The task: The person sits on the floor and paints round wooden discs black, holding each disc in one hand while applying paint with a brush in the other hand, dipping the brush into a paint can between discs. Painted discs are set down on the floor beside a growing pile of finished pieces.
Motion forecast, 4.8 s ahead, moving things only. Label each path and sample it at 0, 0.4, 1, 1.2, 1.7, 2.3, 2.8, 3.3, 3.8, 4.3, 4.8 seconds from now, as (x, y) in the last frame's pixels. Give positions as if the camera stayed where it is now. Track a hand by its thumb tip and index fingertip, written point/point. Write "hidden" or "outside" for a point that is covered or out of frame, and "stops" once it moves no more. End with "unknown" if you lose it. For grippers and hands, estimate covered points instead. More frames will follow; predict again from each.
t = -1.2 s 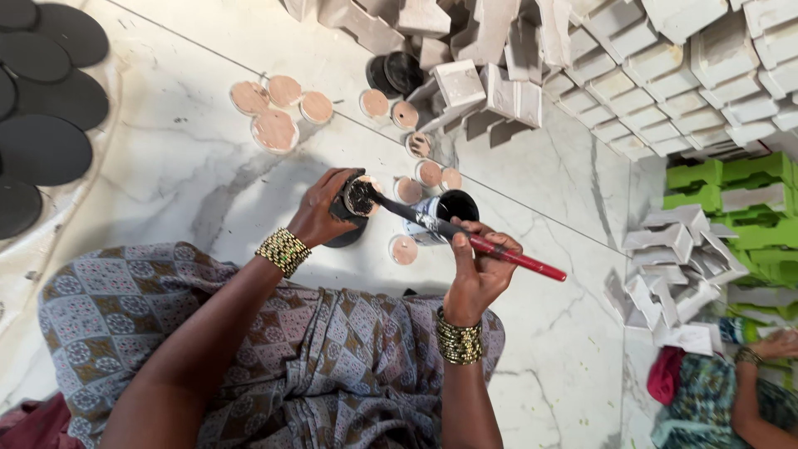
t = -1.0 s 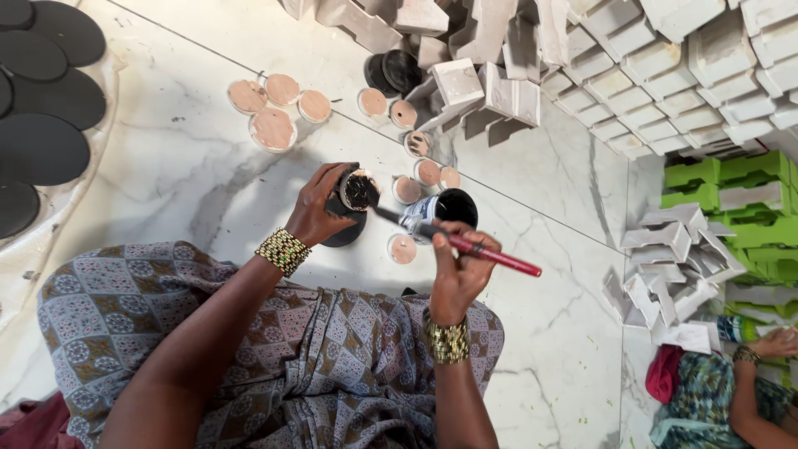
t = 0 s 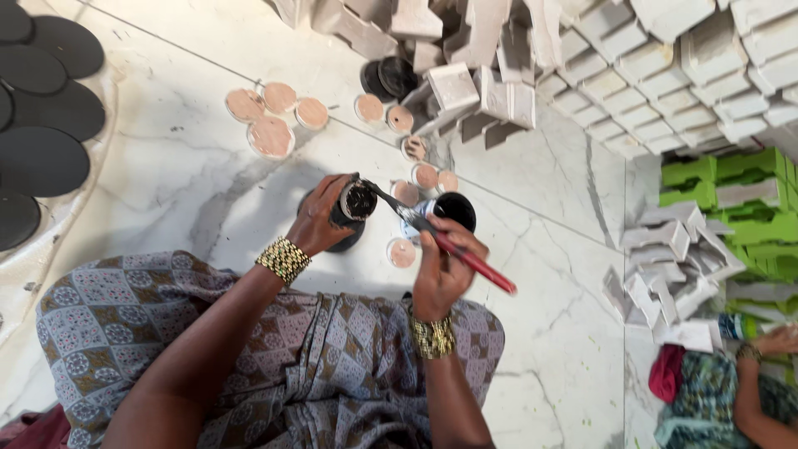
red-handled paintbrush: (436, 236) (431, 246) (493, 241) (522, 255) (459, 256) (487, 271) (469, 238) (445, 241) (430, 255) (442, 258) (451, 255)
small round wooden disc stack with black paint: (358, 200) (355, 200) (343, 189) (335, 192) (314, 210) (330, 201) (360, 201) stops
left hand: (356, 226)/(353, 175) (354, 225)/(350, 175) (349, 220)/(338, 169) (337, 216)/(332, 176) (313, 233)/(311, 191) (332, 229)/(326, 179) (359, 230)/(336, 150) (362, 225)/(324, 147) stops
right hand: (421, 235)/(447, 237) (416, 236)/(444, 238) (480, 236)/(514, 241) (509, 247)/(537, 254) (449, 250)/(467, 253) (502, 281)/(505, 288) (475, 246)/(493, 247) (435, 242)/(461, 245) (423, 253)/(449, 254) (429, 255)/(453, 259) (435, 254)/(461, 257)

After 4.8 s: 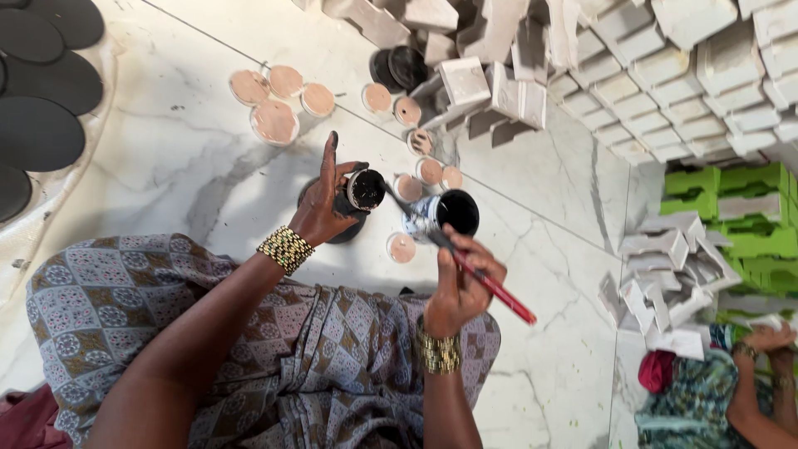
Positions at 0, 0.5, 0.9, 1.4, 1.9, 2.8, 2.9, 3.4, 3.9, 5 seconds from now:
red-handled paintbrush: (455, 253) (438, 249) (445, 247) (474, 242) (454, 250) (459, 242) (448, 252) (459, 260) (456, 248) (446, 247)
left hand: (364, 214)/(327, 136) (364, 217)/(329, 138) (362, 219)/(338, 142) (360, 224)/(362, 171) stops
right hand: (439, 251)/(466, 256) (425, 248)/(450, 249) (437, 248)/(467, 245) (458, 241)/(488, 236) (445, 248)/(474, 245) (441, 239)/(469, 238) (436, 245)/(463, 243) (442, 260)/(465, 256) (443, 247)/(470, 244) (428, 246)/(455, 244)

